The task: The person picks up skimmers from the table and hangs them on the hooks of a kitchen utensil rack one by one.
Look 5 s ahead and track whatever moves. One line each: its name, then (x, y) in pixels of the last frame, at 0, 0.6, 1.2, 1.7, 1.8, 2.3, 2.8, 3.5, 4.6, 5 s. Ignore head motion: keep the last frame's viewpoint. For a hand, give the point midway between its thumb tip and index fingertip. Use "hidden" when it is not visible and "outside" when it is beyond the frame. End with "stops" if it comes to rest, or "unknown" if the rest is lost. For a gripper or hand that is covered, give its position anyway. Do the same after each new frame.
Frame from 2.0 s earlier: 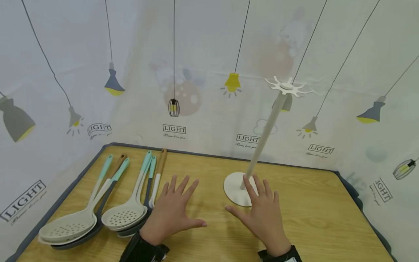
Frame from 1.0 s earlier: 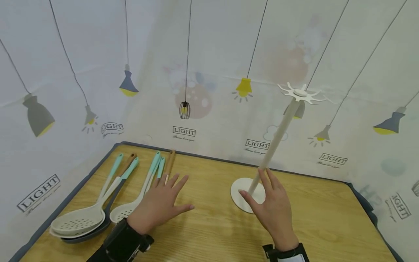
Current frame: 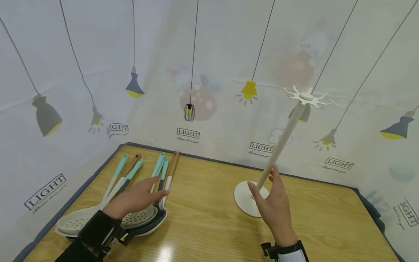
white skimmer with teal handle: (153, 176) (153, 176) (153, 176) (153, 176) (153, 176) (153, 176) (153, 176) (153, 176) (147, 183) (147, 183)
left hand: (168, 181) (160, 181) (155, 179) (151, 179) (151, 179) (153, 181) stops
right hand: (260, 172) (261, 167) (262, 165) (261, 163) (261, 162) stops

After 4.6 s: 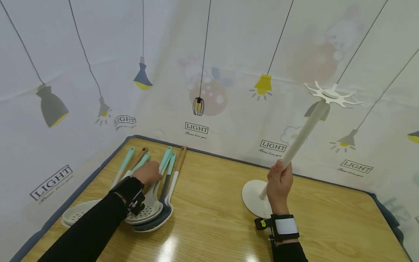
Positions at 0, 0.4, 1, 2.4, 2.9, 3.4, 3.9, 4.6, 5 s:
white utensil rack with hooks: (295, 146) (295, 147) (298, 148) (284, 154) (282, 161) (278, 168) (284, 171) stops
white skimmer with teal handle: (154, 184) (153, 185) (153, 181) (152, 169) (159, 165) (161, 164) (168, 165) (180, 165) (195, 169)
left hand: (161, 175) (161, 175) (159, 173) (161, 157) (168, 154) (171, 153) (178, 153) (190, 157) (201, 162)
right hand: (273, 162) (273, 160) (274, 162) (259, 173) (256, 181) (253, 186) (257, 189) stops

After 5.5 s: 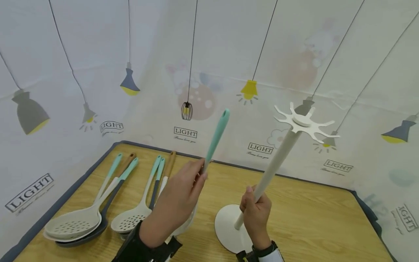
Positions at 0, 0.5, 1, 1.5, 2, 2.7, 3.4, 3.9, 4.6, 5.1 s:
white skimmer with teal handle: (203, 172) (208, 173) (218, 173) (222, 168) (220, 166) (216, 163) (229, 171) (233, 172) (239, 176) (240, 176)
left hand: (207, 166) (215, 165) (224, 168) (227, 163) (227, 161) (223, 160) (234, 168) (237, 171) (243, 173) (244, 172)

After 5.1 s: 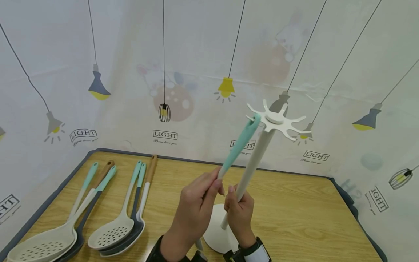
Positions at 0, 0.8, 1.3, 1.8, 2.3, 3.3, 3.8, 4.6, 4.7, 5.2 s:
left hand: (222, 174) (227, 174) (226, 182) (227, 184) (227, 184) (213, 179) (167, 177) (133, 189) (131, 191) (128, 195)

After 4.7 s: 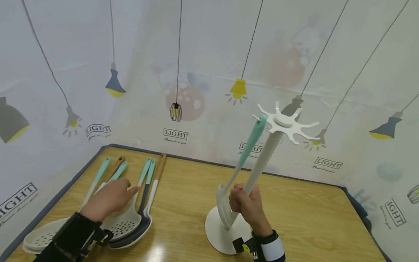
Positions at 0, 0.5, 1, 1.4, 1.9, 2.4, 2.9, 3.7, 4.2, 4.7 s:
white skimmer with teal handle: (136, 195) (136, 195) (136, 195) (136, 195) (136, 195) (135, 194) (136, 192) (129, 183) (133, 176) (131, 173)
left hand: (141, 187) (137, 191) (137, 187) (138, 182) (144, 181) (144, 182) (144, 180) (141, 168) (145, 160) (144, 155)

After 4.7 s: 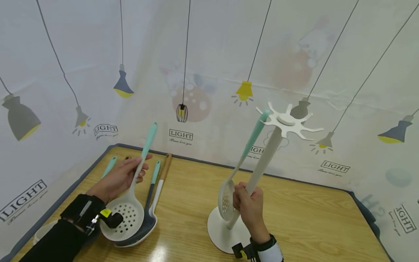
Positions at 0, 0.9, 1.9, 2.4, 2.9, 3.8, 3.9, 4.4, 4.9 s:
white skimmer with teal handle: (137, 172) (143, 164) (154, 162) (168, 163) (185, 168) (207, 174) (209, 175) (215, 175) (220, 177)
left hand: (150, 155) (154, 149) (165, 150) (177, 150) (192, 158) (215, 162) (217, 162) (222, 164) (226, 166)

